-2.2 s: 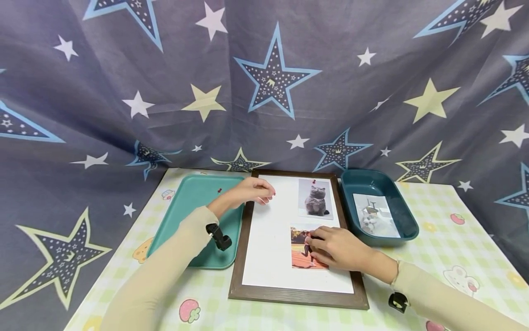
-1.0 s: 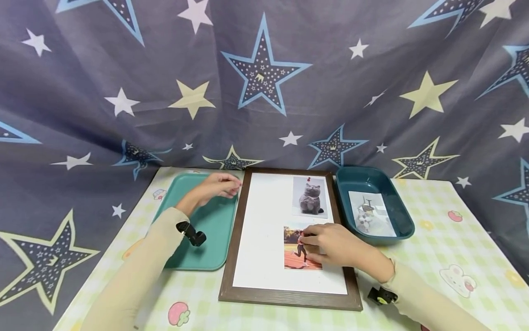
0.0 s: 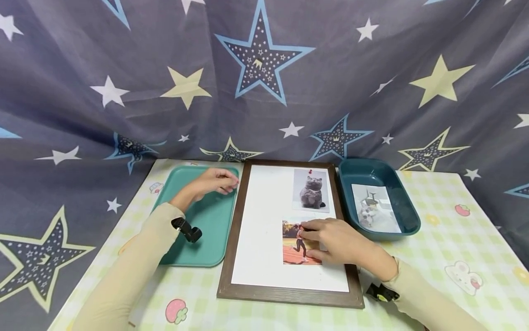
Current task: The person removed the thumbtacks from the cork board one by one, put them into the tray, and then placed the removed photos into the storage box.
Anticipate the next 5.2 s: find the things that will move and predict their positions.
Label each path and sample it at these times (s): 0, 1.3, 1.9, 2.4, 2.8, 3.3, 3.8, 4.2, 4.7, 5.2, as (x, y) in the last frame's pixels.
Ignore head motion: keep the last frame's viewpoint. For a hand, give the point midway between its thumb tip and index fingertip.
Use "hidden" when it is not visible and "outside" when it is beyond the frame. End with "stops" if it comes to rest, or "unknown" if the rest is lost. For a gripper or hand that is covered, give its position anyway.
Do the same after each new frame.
red thumbtack: (236, 182) hidden hidden hidden hidden hidden hidden hidden (225, 190) (225, 190)
left hand: (231, 181) (224, 186) (222, 187) (222, 189) (222, 188) (223, 187) (247, 182) (266, 187) (270, 201) (273, 202)

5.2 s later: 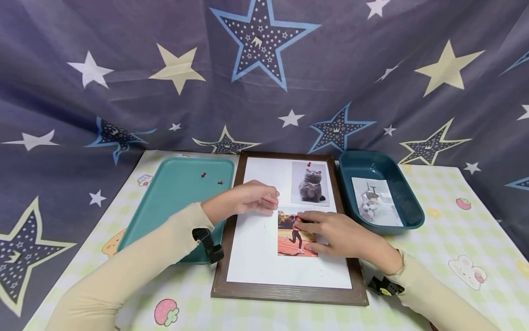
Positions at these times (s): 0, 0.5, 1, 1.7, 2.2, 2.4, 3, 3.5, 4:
left hand: (271, 196) (272, 197) (270, 196) (273, 209) (275, 214) (274, 215) (275, 215) (274, 214) (273, 208)
right hand: (294, 234) (293, 234) (293, 234) (293, 233) (293, 233) (293, 233) (293, 231) (308, 215) (350, 175)

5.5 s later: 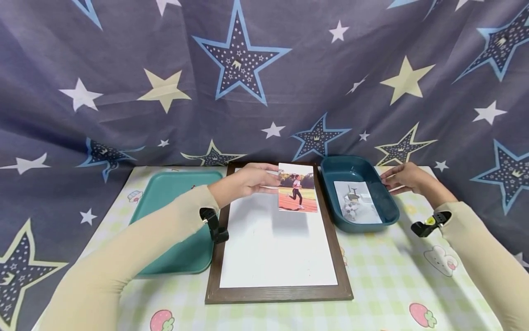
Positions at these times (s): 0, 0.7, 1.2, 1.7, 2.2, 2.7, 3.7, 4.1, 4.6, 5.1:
photo of a runner: (297, 188) (317, 174) (329, 173) (338, 177) (352, 179) (347, 182) (356, 195) (357, 196) (357, 198) (359, 200)
left hand: (273, 176) (292, 164) (306, 161) (317, 164) (331, 167) (330, 173) (337, 182) (337, 181) (338, 175) (339, 177)

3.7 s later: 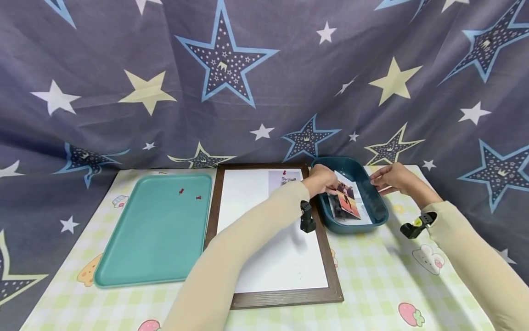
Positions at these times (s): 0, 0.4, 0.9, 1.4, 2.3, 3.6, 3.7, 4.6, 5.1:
left hand: (327, 184) (328, 182) (328, 177) (329, 178) (328, 173) (332, 180) (332, 180) (297, 162) (271, 159)
right hand: (361, 182) (362, 182) (362, 181) (362, 181) (362, 181) (362, 181) (362, 181) (362, 176) (327, 159)

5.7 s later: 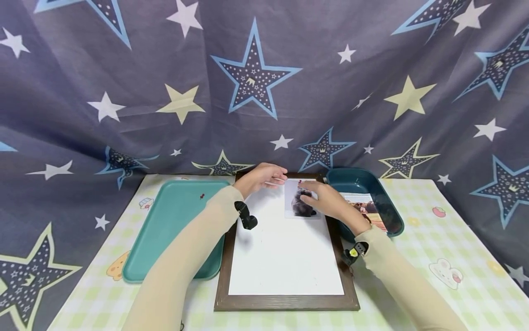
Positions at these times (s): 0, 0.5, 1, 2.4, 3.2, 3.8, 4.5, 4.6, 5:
left hand: (278, 172) (280, 175) (283, 176) (294, 175) (295, 182) stops
right hand: (293, 190) (290, 201) (290, 205) stops

